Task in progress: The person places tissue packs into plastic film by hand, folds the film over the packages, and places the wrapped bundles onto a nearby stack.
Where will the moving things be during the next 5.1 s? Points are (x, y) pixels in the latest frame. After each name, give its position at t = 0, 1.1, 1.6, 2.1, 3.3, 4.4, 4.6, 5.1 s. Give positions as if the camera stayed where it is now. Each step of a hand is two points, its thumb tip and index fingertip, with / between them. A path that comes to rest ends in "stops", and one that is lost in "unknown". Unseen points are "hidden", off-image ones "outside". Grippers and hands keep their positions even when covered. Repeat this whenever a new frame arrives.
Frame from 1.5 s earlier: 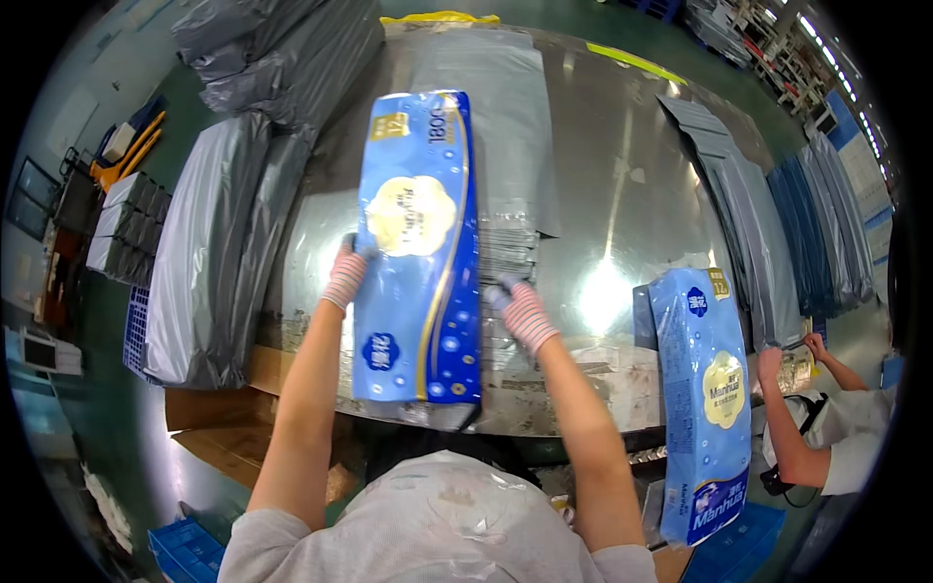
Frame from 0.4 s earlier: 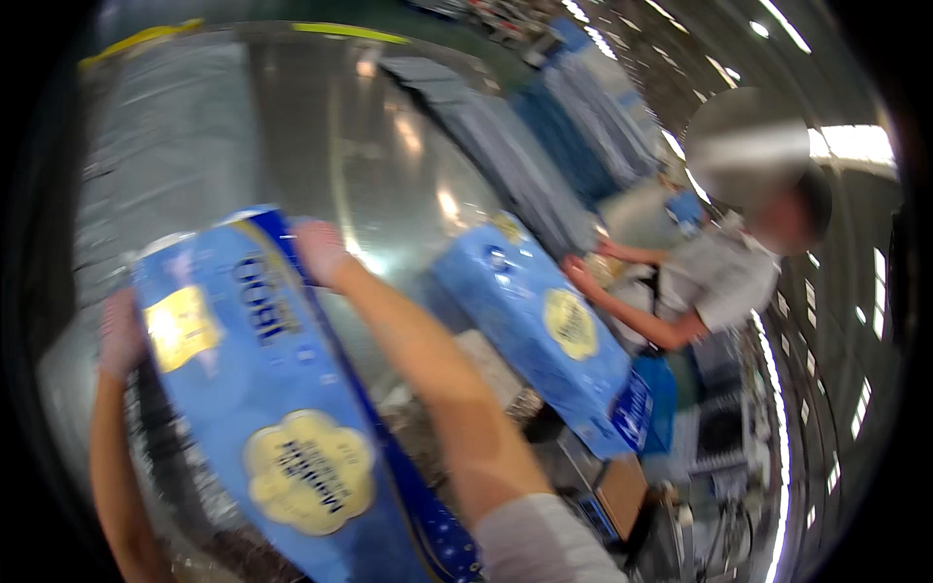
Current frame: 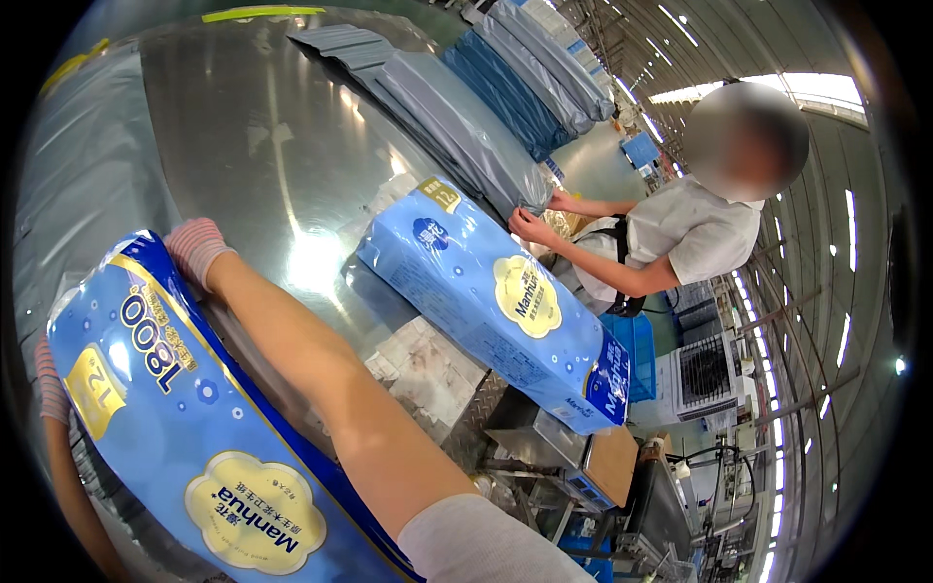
blue tissue pack marked 1800: (226, 466) (95, 316) (77, 241) (89, 399) (145, 378) stops
gray plastic film bag: (88, 182) (203, 66) (134, 86) (83, 110) (77, 101) (83, 112) (73, 113) (71, 104)
right hand: (183, 262)/(180, 254) (178, 411)/(168, 340) (171, 363)/(168, 295) (160, 398)/(151, 328) (134, 156)/(137, 148) (156, 181)/(158, 167) (160, 211)/(160, 201) (149, 180)/(151, 180)

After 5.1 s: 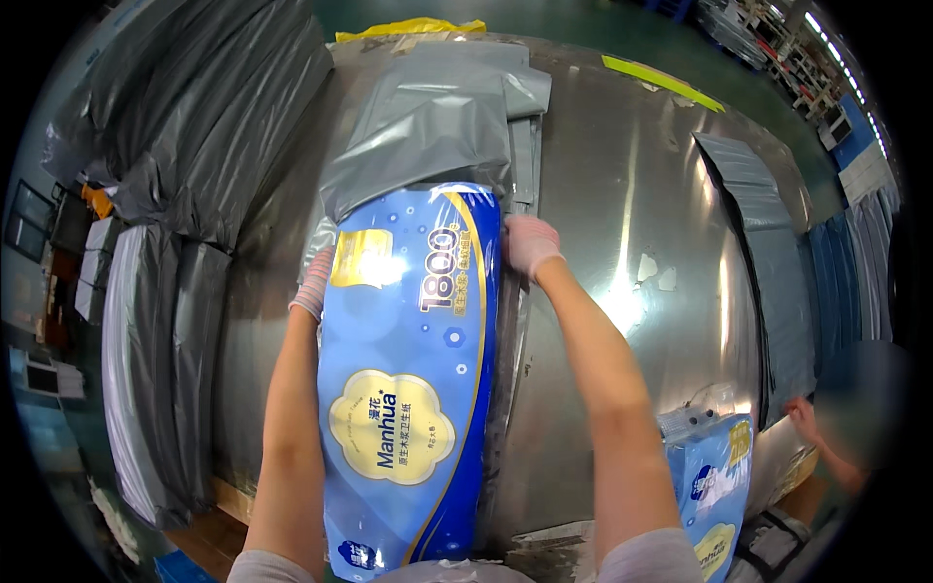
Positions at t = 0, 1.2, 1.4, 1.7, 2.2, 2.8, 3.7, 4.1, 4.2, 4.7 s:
gray plastic film bag: (430, 131) (439, 131) (437, 138) (439, 155) (439, 152) (413, 246) (388, 366) (379, 340) (380, 349) (426, 362)
left hand: (346, 255)/(353, 252) (351, 215)/(350, 217) (338, 216)/(333, 213) (340, 238)/(337, 223) (313, 252)/(318, 241) (304, 352)/(323, 351) (313, 522)/(311, 513) (308, 530)/(307, 520) (311, 533)/(310, 523) (421, 514)/(419, 498)
right hand: (509, 245)/(510, 240) (510, 187)/(520, 198) (507, 204)/(520, 210) (517, 240)/(525, 226) (501, 257)/(500, 255) (498, 417)/(493, 410) (444, 567)/(447, 559) (427, 522)/(435, 519) (450, 542)/(456, 535) (502, 524)/(500, 514)

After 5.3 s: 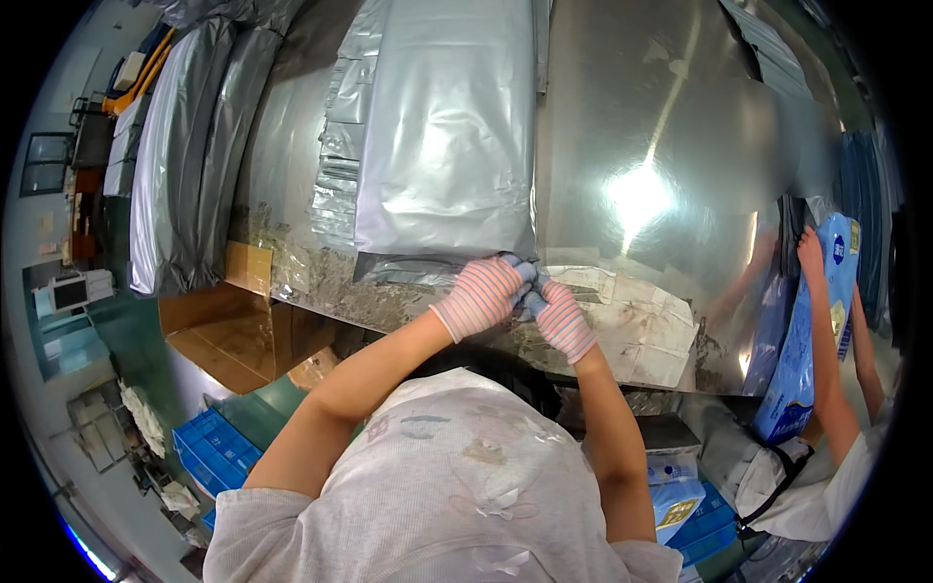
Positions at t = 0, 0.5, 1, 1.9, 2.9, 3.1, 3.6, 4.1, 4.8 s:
gray plastic film bag: (449, 102) (452, 104) (465, 94) (470, 83) (470, 67) (476, 63) (469, 42) (441, 107) (415, 138)
left hand: (523, 297)/(520, 279) (346, 324)/(342, 317) (367, 208)/(382, 200) (461, 280)/(466, 224) (376, 202)/(382, 165) (375, 212)/(375, 169) (371, 148)/(396, 148) (352, 214)/(378, 213) unknown
right hand: (527, 298)/(521, 285) (535, 304)/(528, 280) (543, 265)/(545, 273) (569, 239)/(558, 241) (551, 207)/(562, 183) (509, 212)/(552, 170) (511, 166)/(530, 152) (458, 272)/(487, 253) (482, 215)/(467, 205)

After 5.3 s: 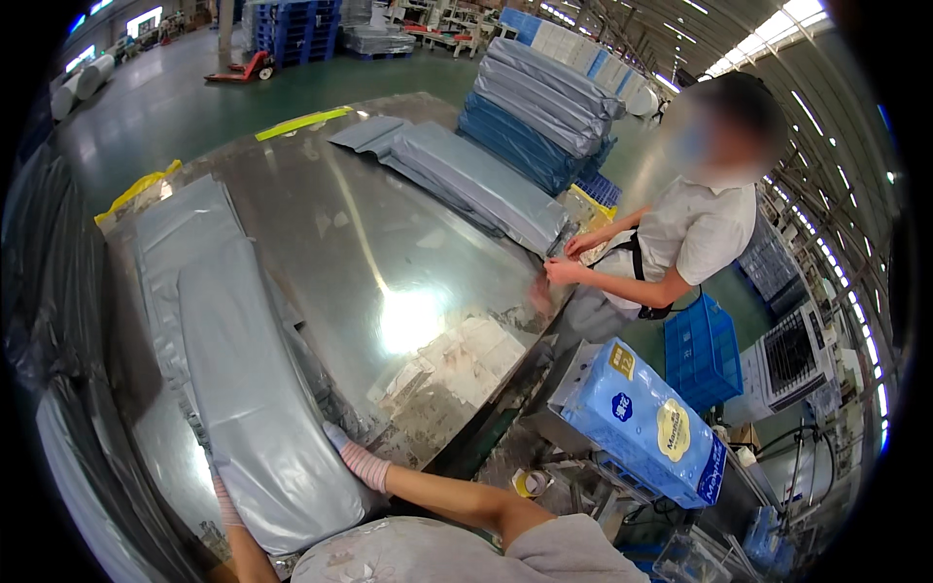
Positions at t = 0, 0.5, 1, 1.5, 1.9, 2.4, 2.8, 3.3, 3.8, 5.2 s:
gray plastic film bag: (255, 401) (260, 388) (236, 383) (65, 471) hidden hidden hidden hidden hidden hidden
blue Manhua tissue pack: (656, 426) (656, 426) (656, 426) (656, 426) (656, 426) (656, 426) (573, 357) (515, 359) (473, 371) (302, 427)
right hand: (327, 423)/(316, 427) (326, 380)/(319, 394) (342, 420)/(339, 413) (216, 532)/(178, 474) outside (340, 483)/(339, 477) (500, 324)/(507, 322) (556, 323)/(564, 320) (502, 332)/(494, 346) (351, 440)/(365, 412)

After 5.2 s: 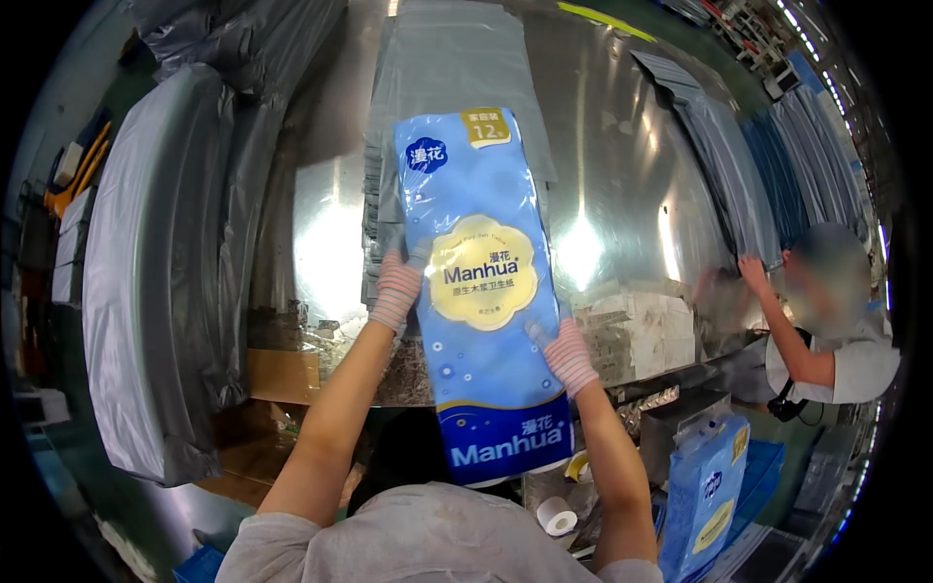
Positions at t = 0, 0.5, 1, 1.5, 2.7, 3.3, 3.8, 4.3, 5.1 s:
blue Manhua tissue pack: (481, 277) (459, 299) (458, 299) (458, 299) (458, 299) hidden hidden hidden hidden
gray plastic film bag: (459, 73) (459, 73) (461, 88) (468, 76) (469, 235) (464, 182) (458, 176) (469, 161) (481, 176)
left hand: (423, 243)/(406, 242) (387, 252)/(388, 254) (392, 159)/(388, 151) (395, 122)/(391, 105) (385, 414)/(378, 403) (437, 358)/(436, 343) (452, 357)/(437, 347) (515, 352)/(501, 336) (514, 354)/(510, 343)
right hand: (528, 325)/(551, 306) (536, 302)/(536, 300) (529, 144)/(524, 137) (527, 117)/(526, 113) (528, 407)/(528, 402) (473, 356)/(472, 350) (508, 342)/(510, 333) (500, 353)/(499, 349) (506, 359)/(501, 359)

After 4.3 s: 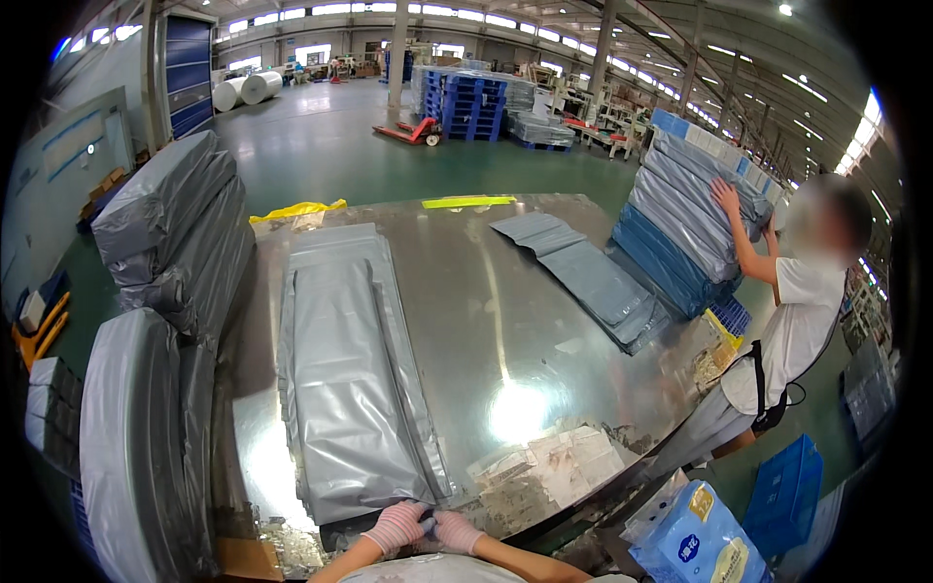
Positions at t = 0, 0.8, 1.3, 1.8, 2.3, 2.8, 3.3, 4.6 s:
gray plastic film bag: (347, 386) (355, 395) (363, 391) (363, 390) (353, 387) (364, 378) (344, 388) (331, 385)
left hand: (436, 522)/(424, 513) (438, 524)/(433, 516) (422, 543)/(419, 540) (333, 536)/(329, 528) (307, 467)/(293, 442) (420, 483)/(420, 445) (374, 491)/(380, 455) (295, 453)/(317, 452)
right hand: (433, 527)/(434, 525) (437, 530)/(435, 532) (431, 530)/(425, 529) (421, 511)/(432, 495) (421, 513)/(423, 518) (439, 530)/(440, 530) (436, 477)/(431, 483) (422, 467)/(431, 447)

